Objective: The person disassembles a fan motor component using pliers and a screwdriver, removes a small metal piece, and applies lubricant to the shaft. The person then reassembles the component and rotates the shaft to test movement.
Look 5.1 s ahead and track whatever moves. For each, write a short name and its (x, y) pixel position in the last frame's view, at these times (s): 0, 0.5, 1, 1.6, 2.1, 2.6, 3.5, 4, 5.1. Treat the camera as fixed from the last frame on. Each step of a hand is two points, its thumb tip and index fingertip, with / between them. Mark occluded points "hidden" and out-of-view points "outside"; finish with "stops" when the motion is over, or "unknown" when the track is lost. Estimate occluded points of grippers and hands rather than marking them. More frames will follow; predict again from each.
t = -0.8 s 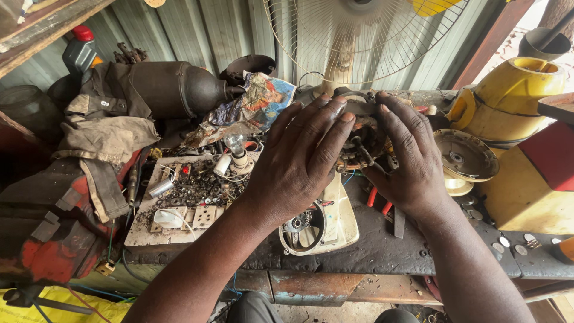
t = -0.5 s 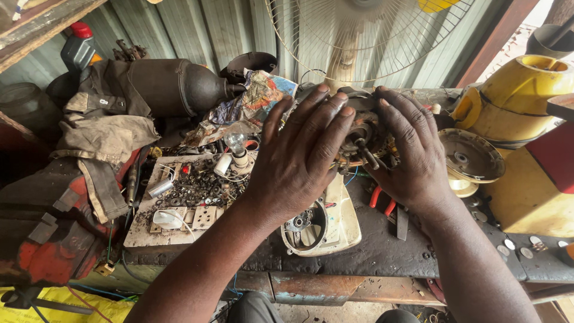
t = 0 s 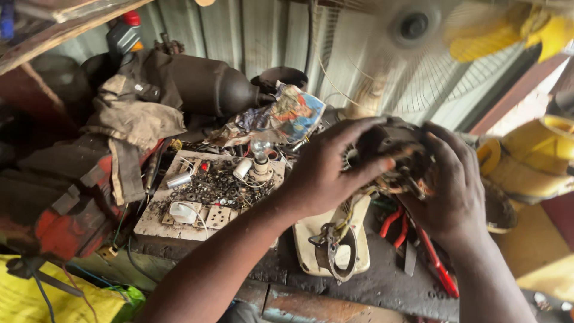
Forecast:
metal fan motor with shaft and wired end cover: (396, 160) (376, 151) (374, 149) (373, 149) (375, 154) (372, 154) (392, 155) (385, 148) (387, 149)
left hand: (393, 168)/(387, 123) (384, 165)/(377, 132) (378, 167)/(370, 130) (377, 167)/(367, 122) (379, 169)/(365, 119) (376, 164)/(361, 119) (388, 136)/(395, 114) (387, 129)/(395, 112) (389, 125)/(397, 111)
right hand: (395, 185)/(429, 134) (377, 183)/(395, 126) (380, 183)/(389, 126) (379, 186)/(389, 129) (375, 178)/(388, 127) (373, 178)/(386, 129) (395, 196)/(451, 133) (394, 163)/(410, 128) (390, 188)/(413, 142)

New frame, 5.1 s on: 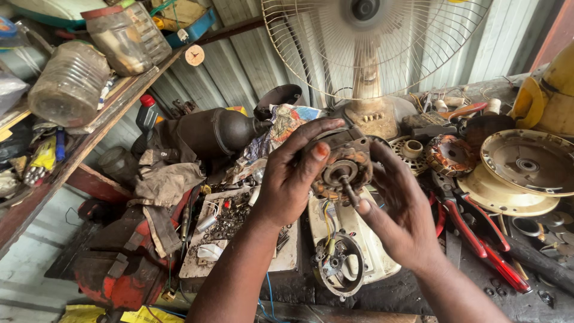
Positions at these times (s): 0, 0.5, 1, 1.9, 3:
metal fan motor with shaft and wired end cover: (341, 165) (346, 184) (383, 229) (366, 195) (364, 195)
left hand: (320, 148)/(338, 125) (308, 164)/(339, 140) (326, 195)/(370, 182) (332, 160)/(371, 152) (332, 162)/(370, 153)
right hand: (358, 202)/(377, 144) (381, 265)/(401, 239) (364, 264)/(384, 234) (371, 242)/(402, 196) (367, 234)/(396, 193)

